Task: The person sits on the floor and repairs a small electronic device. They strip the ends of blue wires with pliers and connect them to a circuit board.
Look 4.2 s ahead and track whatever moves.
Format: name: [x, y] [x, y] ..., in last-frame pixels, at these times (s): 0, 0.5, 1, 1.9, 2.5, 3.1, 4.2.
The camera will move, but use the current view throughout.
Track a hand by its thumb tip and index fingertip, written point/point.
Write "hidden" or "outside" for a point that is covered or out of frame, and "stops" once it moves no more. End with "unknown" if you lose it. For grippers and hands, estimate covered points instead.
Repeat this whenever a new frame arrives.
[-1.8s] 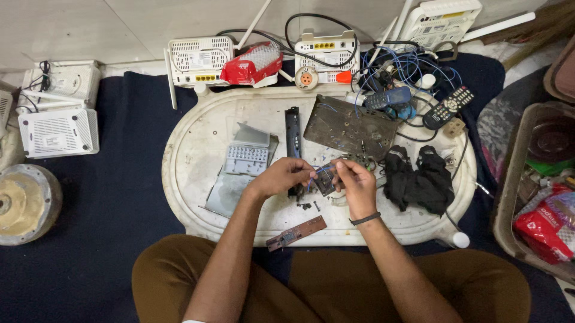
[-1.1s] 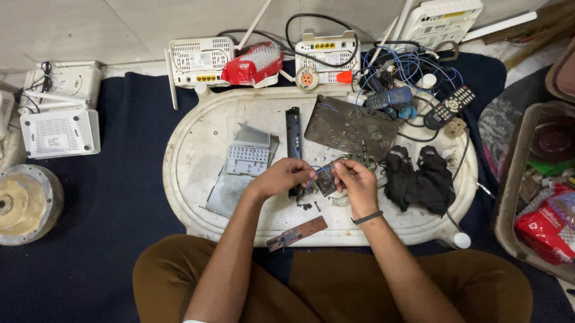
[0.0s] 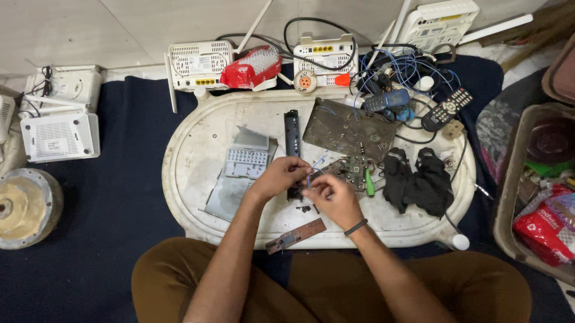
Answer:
short blue wire: [312, 175] [311, 166] [299, 158] [318, 171] [329, 174] [320, 161] [323, 166]
left hand: [309, 171]/[311, 173] [311, 171]/[309, 173] [304, 160]/[298, 153] [320, 177]/[317, 174] [331, 180]/[333, 171] [321, 169]/[323, 165] [317, 171]/[316, 165]
right hand: [305, 194]/[313, 186] [319, 180]/[321, 176] [329, 172]/[326, 166] [328, 175]/[331, 172] [338, 169]/[342, 168] [333, 171]/[335, 168] [329, 174]/[330, 173]

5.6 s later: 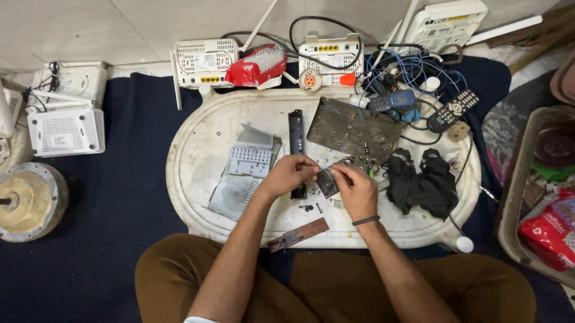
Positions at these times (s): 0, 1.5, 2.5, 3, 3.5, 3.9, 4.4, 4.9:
short blue wire: [323, 169] [319, 169] [325, 143] [331, 149] [332, 149] [322, 149] [312, 156] [326, 162]
left hand: [317, 170]/[318, 171] [309, 171]/[308, 167] [321, 160]/[316, 157] [325, 175]/[335, 170] [326, 179]/[337, 171] [325, 180]/[331, 172] [320, 176]/[322, 170] [320, 174]/[324, 167]
right hand: [334, 172]/[336, 166] [339, 169]/[339, 166] [341, 169]/[338, 166] [336, 176]/[330, 177] [338, 175]/[332, 175] [337, 175]/[335, 174] [327, 176]/[329, 172] [328, 176]/[330, 173]

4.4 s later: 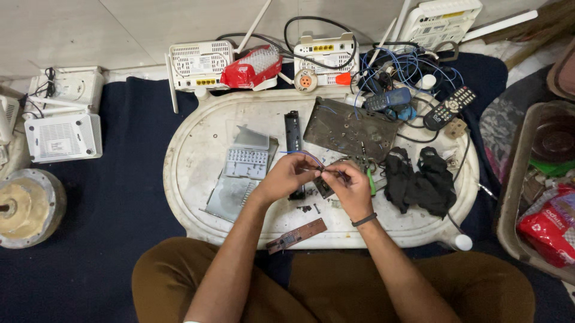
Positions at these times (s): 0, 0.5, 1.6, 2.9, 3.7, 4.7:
short blue wire: [309, 155] [323, 160] [351, 154] [345, 151] [352, 152] [345, 146]

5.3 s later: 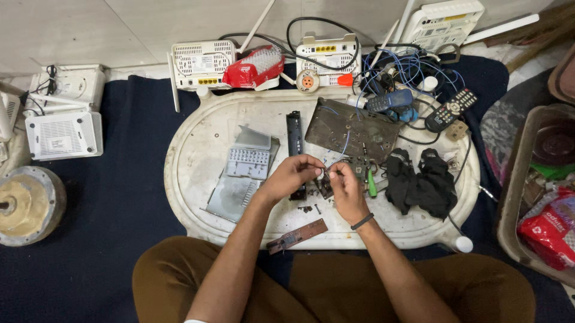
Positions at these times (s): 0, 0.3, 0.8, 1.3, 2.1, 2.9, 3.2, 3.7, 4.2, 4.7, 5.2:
short blue wire: [345, 148] [344, 147] [344, 149] [346, 150] [336, 139] [329, 136] [329, 137] [329, 138] [306, 155] [295, 147] [291, 154]
left hand: [318, 173]/[322, 170] [315, 169]/[320, 164] [318, 171]/[322, 168] [321, 172]/[320, 167] [314, 161]/[318, 157] [311, 160]/[314, 156] [312, 161]/[319, 157] [313, 162]/[320, 159] [303, 164]/[310, 162] [306, 168]/[304, 168] [320, 165]/[324, 164]
right hand: [331, 174]/[330, 173] [339, 167]/[337, 166] [329, 173]/[330, 170] [330, 172]/[331, 171] [336, 169]/[334, 168] [339, 172]/[343, 151] [334, 170]/[330, 157] [329, 172]/[332, 168] [332, 172]/[332, 167] [334, 169]/[331, 170] [330, 173]/[324, 174]

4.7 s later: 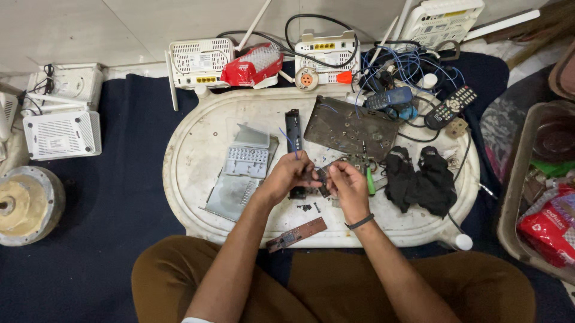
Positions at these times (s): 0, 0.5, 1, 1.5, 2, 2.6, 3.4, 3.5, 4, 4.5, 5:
short blue wire: [293, 146] [289, 154] [290, 154] [291, 155] [291, 154] [282, 149] [289, 146] [294, 147] [304, 153] [299, 153] [316, 158]
left hand: [305, 167]/[302, 168] [318, 164]/[322, 163] [318, 166]/[319, 168] [319, 167]/[320, 169] [319, 168]/[319, 169] [313, 156]/[308, 163] [308, 168]/[311, 148] [311, 169]/[317, 158] [321, 178]/[324, 173] [319, 173]/[318, 173] [309, 156]/[314, 160]
right hand: [333, 168]/[329, 169] [328, 172]/[322, 173] [322, 177]/[320, 171] [320, 178]/[322, 175] [319, 177]/[322, 176] [320, 176]/[323, 175] [323, 173]/[320, 169] [323, 172]/[320, 167] [325, 172]/[325, 169] [326, 172]/[327, 158] [341, 162]/[338, 162]

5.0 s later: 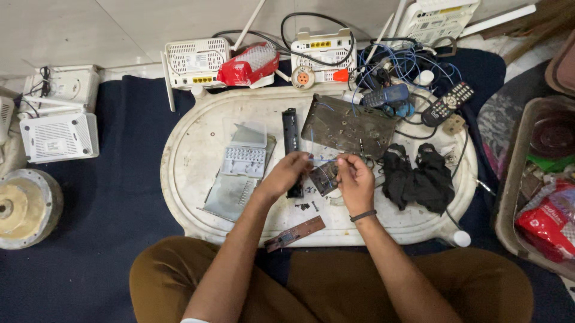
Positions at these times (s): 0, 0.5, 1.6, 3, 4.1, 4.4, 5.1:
short blue wire: [314, 157] [318, 156] [318, 158] [330, 166] [321, 165] stops
left hand: [307, 156]/[312, 159] [310, 180]/[313, 167] [319, 174]/[317, 171] [327, 177]/[330, 164] [316, 168]/[316, 162] stops
right hand: [339, 161]/[336, 160] [342, 161]/[338, 158] [340, 162]/[337, 160] [334, 166]/[338, 164] [325, 169]/[325, 167] stops

